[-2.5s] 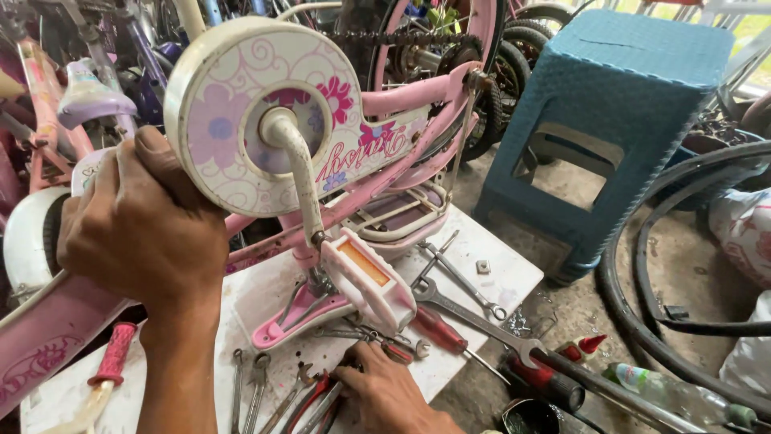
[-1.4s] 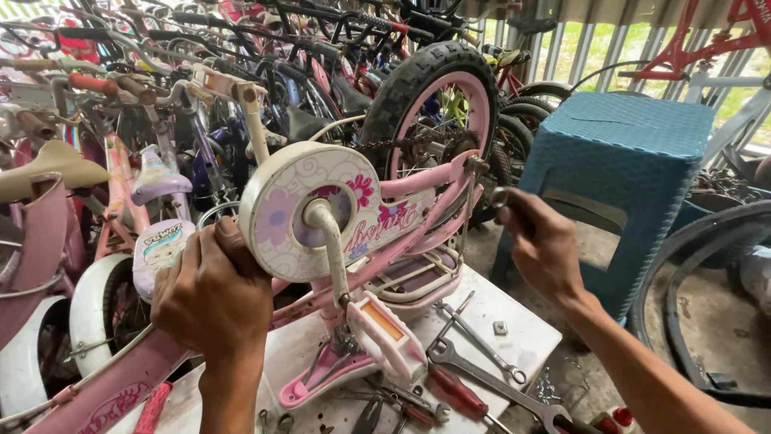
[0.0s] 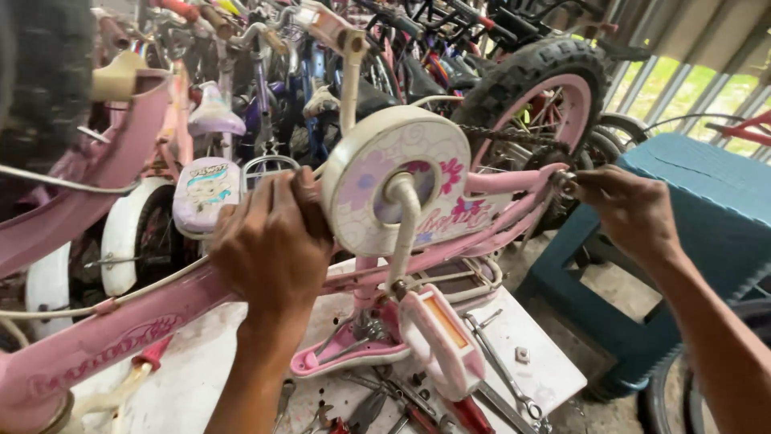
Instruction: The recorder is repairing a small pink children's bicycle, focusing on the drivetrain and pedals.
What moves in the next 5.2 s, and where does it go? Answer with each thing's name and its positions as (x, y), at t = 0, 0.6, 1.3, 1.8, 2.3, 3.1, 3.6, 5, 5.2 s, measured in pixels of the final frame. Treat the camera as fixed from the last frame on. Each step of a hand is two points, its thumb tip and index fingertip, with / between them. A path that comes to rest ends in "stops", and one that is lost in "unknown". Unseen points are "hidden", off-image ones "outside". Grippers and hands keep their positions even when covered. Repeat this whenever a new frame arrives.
silver combination wrench: (576, 187) (583, 185) (573, 200) (569, 198) (567, 201) (592, 189) (610, 182) (600, 196) (613, 193)
left hand: (303, 171)/(293, 186) (303, 172)/(290, 199) (318, 188)/(307, 198) (302, 164)/(294, 190) (297, 161)/(291, 183) (294, 166)/(290, 184) (305, 169)/(300, 191) (250, 264)/(245, 265) (240, 270)/(235, 270)
right hand: (577, 192)/(572, 181) (583, 194)/(594, 202) (573, 205)/(579, 231) (566, 212)/(557, 240) (569, 212)/(557, 246) (592, 200)/(602, 227) (609, 186)/(632, 205) (596, 204)/(619, 214) (613, 217)/(615, 200)

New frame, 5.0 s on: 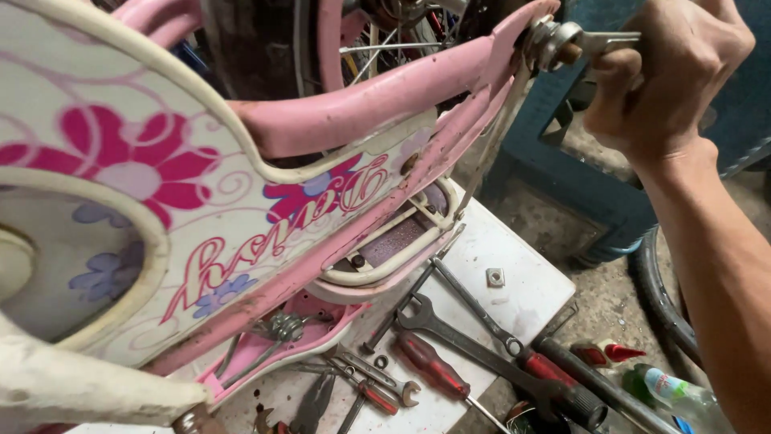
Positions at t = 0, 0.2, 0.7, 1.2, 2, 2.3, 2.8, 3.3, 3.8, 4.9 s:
silver combination wrench: (614, 42) (642, 32) (594, 68) (575, 88) (606, 59) (561, 208) (488, 331) (493, 326) (482, 358) outside
right hand: (607, 63)/(643, 69) (642, 87)/(640, 45) (584, 76)/(628, 98) (577, 95)/(597, 127) (615, 85)/(637, 99) (560, 252)/(560, 256) (478, 349)/(478, 329) (491, 354)/(484, 327) (475, 389)/(469, 342) unknown

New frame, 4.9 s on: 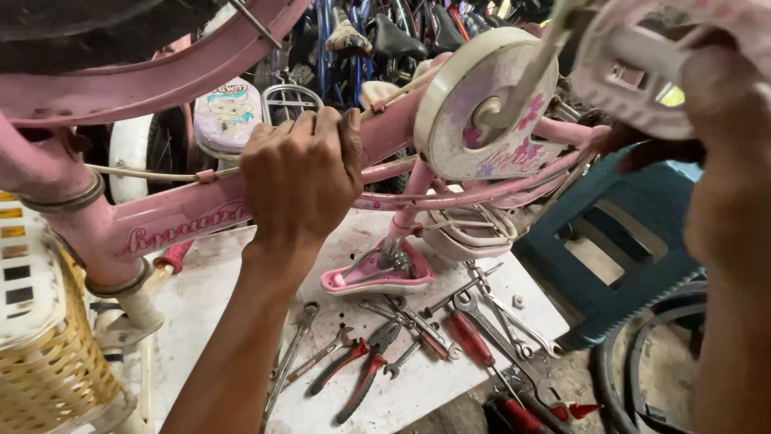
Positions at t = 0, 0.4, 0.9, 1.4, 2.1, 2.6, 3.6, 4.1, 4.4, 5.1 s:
pink and white bicycle pedal on its crank: (663, 66) (474, 225) (466, 248) (467, 245) (653, 77) (612, 85) (475, 264) (507, 264) (504, 263) (471, 253)
right hand: (686, 68)/(619, 56) (458, 251)/(476, 205) (462, 295)/(484, 267) (467, 284)/(496, 264) (539, 226)/(576, 216) (458, 256)/(503, 244) (453, 287)/(492, 261) (484, 288)/(519, 266) (480, 292)/(514, 267) (451, 263)/(497, 244)

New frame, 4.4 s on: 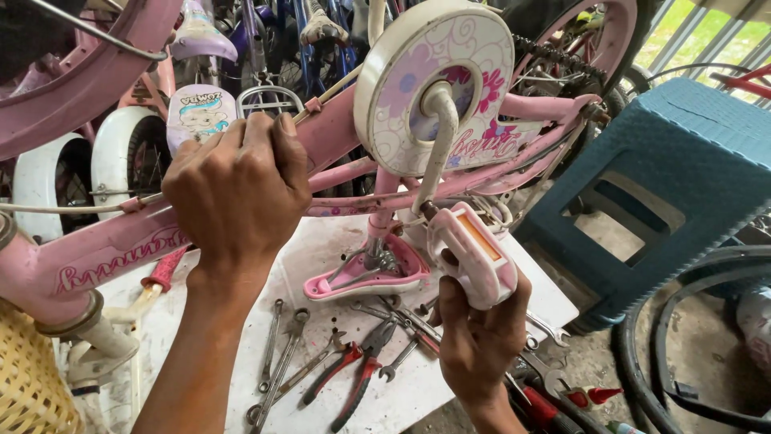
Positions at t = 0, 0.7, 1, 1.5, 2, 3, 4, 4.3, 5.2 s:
pink and white bicycle pedal on its crank: (471, 253) (413, 250) (611, 58) (435, 266) (523, 234) (645, 111) (629, 72) (421, 245) (421, 245)
left hand: (283, 118)/(270, 145) (276, 120)/(265, 141) (272, 118)/(268, 143) (280, 125)/(266, 145) (284, 125)/(268, 144) (272, 140)/(265, 143) (281, 127)/(269, 146) stops
right hand: (447, 286)/(481, 257) (392, 264)/(438, 239) (558, 104)/(664, 5) (406, 280)/(450, 257) (510, 241)/(536, 227) (618, 133)/(666, 105) (594, 129)/(630, 106) (381, 271)/(442, 239) (384, 277)/(425, 245)

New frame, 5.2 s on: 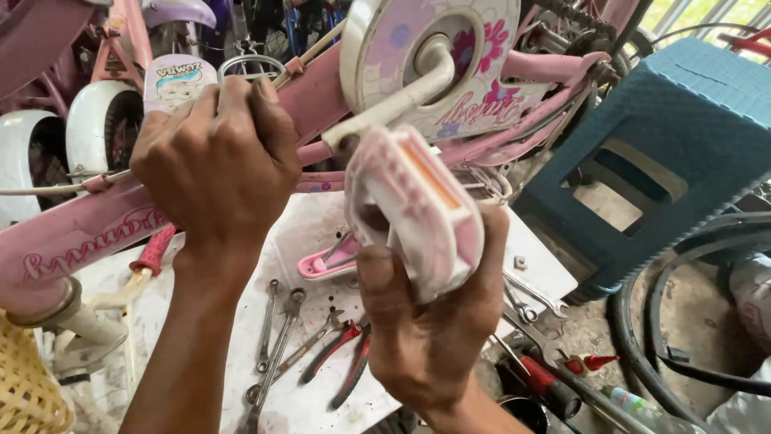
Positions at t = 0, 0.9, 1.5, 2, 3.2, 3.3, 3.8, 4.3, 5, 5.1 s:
pink and white bicycle pedal on its crank: (414, 211) (589, 145) (582, 151) (419, 234) outside (447, 93) (632, 6) (556, 170) (519, 203) (588, 139)
right hand: (375, 248)/(419, 211) (577, 149)/(592, 127) (568, 156)/(577, 157) (397, 248)/(434, 236) outside (415, 125)/(491, 79) (643, 29)/(623, 36) (538, 162)/(557, 152) (496, 199)/(524, 196) (543, 136)/(564, 128)

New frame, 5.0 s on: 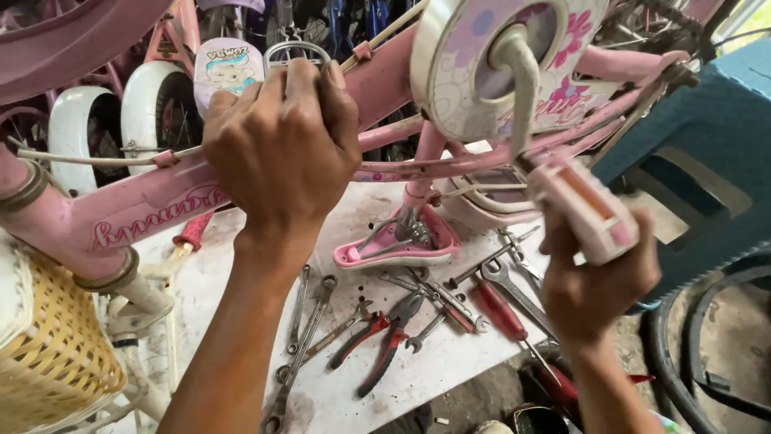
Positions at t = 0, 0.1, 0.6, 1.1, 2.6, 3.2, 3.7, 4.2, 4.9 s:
pink and white bicycle pedal on its crank: (582, 206) (668, 143) (478, 214) outside (602, 75) (525, 241) (688, 124) outside (690, 112)
right hand: (557, 200)/(587, 199) (616, 138)/(640, 130) (471, 219)/(508, 221) (755, 28)/(680, 39) (557, 96)/(618, 23) (487, 244)/(528, 211) (667, 117)/(668, 93) (764, 29)/(717, 28) (673, 111)/(681, 98)

